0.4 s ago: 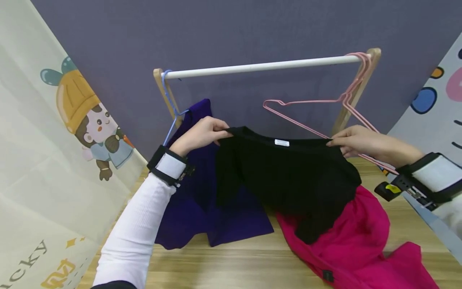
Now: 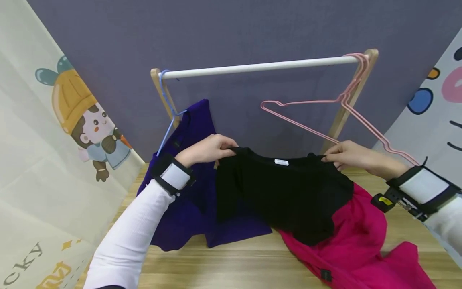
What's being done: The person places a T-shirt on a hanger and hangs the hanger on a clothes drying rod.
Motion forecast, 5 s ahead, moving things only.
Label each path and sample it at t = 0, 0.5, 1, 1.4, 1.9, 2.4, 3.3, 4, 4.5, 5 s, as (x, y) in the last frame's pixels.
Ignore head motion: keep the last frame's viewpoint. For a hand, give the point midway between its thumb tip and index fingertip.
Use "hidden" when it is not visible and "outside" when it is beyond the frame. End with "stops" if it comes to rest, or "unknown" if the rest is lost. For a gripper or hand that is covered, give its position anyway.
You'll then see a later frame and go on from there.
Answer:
black T-shirt: (287, 193) (287, 199) (283, 203) (283, 204) (282, 204) (282, 204) (283, 207) (284, 208) (282, 208) (278, 206)
pink wire hanger: (339, 120) (339, 120) (339, 120) (333, 119) (338, 126) (341, 152) (334, 162) (318, 169) (297, 171) (277, 173)
left hand: (240, 153) (245, 165) (243, 173) (240, 177) (235, 177) (235, 178) (245, 183) (257, 182) (268, 175) (271, 174)
right hand: (327, 158) (346, 140) (365, 123) (351, 108) (358, 114) (367, 142) (352, 154) (337, 160) (310, 166) (289, 173)

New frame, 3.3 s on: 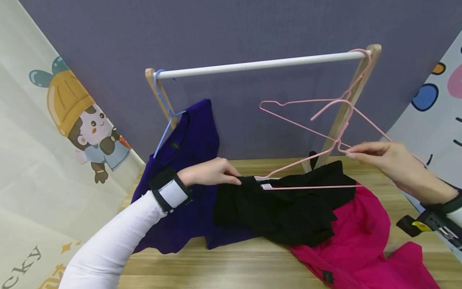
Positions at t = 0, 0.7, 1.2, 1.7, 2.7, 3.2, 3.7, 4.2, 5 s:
black T-shirt: (283, 209) (284, 210) (281, 210) (277, 209) (270, 210) (269, 208) (267, 207) (273, 204) (278, 206)
pink wire hanger: (336, 162) (319, 170) (296, 172) (276, 174) (258, 177) (249, 173) (244, 170) (241, 171) (253, 175)
left hand: (243, 185) (255, 183) (267, 176) (270, 175) (252, 180) (247, 176) (241, 170) (238, 171) (253, 176)
right hand: (354, 154) (338, 160) (310, 167) (288, 174) (304, 200) (296, 199) (311, 200) (338, 194) (319, 172)

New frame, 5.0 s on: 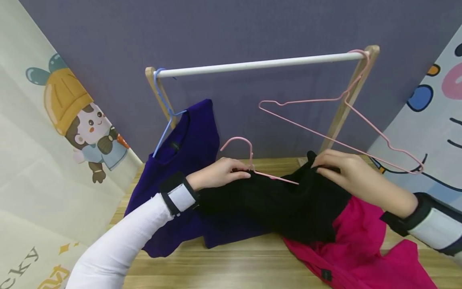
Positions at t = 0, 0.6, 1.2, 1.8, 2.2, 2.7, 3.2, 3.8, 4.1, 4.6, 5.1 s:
black T-shirt: (278, 205) (277, 209) (280, 209) (285, 208) (289, 210) (289, 212) (286, 220) (279, 225) (275, 225) (263, 219) (277, 224)
pink wire hanger: (253, 174) (260, 172) (261, 172) (271, 170) (279, 170) (278, 171) (274, 180) (264, 187) (257, 180) (237, 163) (235, 139)
left hand: (253, 175) (259, 174) (258, 173) (250, 173) (243, 174) (238, 173) (237, 171) (239, 166) (236, 159) (221, 147) (214, 153)
right hand: (319, 171) (290, 176) (294, 184) (306, 184) (316, 186) (322, 191) (325, 224) (311, 248) (300, 241) (271, 226) (254, 200)

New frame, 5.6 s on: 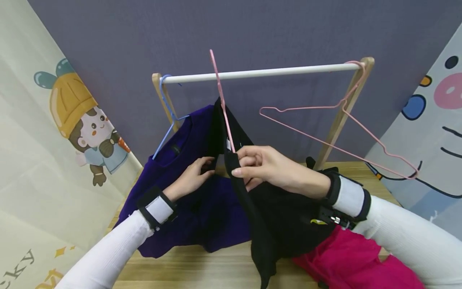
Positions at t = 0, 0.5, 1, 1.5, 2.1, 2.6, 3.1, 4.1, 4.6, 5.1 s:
black T-shirt: (271, 209) (255, 205) (250, 206) (246, 210) (246, 215) (250, 217) (265, 220) stops
pink wire hanger: (226, 119) (217, 101) (214, 109) (214, 119) (214, 127) stops
left hand: (215, 165) (215, 172) (213, 174) (210, 175) (208, 175) (206, 157) (212, 152) (325, 142) (371, 190) (343, 217)
right hand: (235, 171) (222, 143) (216, 146) (214, 157) (214, 165) (220, 171) (243, 188) (300, 220) (312, 243) (320, 256)

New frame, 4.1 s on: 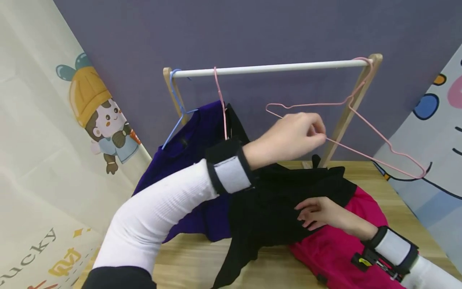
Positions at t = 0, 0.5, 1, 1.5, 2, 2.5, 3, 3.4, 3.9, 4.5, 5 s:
black T-shirt: (271, 205) (271, 205) (271, 205) (259, 184) (254, 179) (245, 171) (229, 184) stops
magenta T-shirt: (339, 249) (339, 249) (339, 249) (339, 249) (353, 232) (336, 225) (310, 211) (310, 208) (307, 206) (303, 208) (296, 203)
left hand: (328, 136) (373, 186) (346, 213) (330, 224) (307, 215) (293, 204) (286, 194) (286, 188) (294, 192) (292, 172) (288, 162)
right hand: (303, 214) (314, 238) (322, 251) (320, 261) (326, 268) (324, 242) (314, 208) (317, 187) (318, 179) (328, 183) (326, 219)

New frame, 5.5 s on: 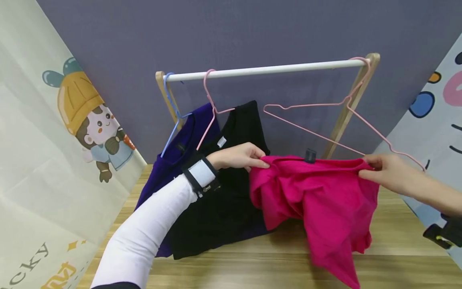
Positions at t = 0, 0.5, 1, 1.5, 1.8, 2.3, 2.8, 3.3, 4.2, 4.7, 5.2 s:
magenta T-shirt: (321, 205) (320, 184) (298, 196) (304, 200) (302, 208) (304, 220) (295, 227) stops
pink wire hanger: (345, 124) (345, 124) (345, 124) (345, 124) (345, 124) (345, 124) (345, 124) (345, 124) (345, 120) (353, 121) (373, 128)
left hand: (269, 170) (256, 170) (251, 170) (267, 180) (266, 176) (267, 184) (266, 189) (269, 188) (267, 193) (266, 194) (264, 190)
right hand: (362, 170) (362, 128) (349, 137) (346, 148) (352, 161) (351, 191) (352, 197) (373, 129) (366, 115) (375, 113) (396, 118)

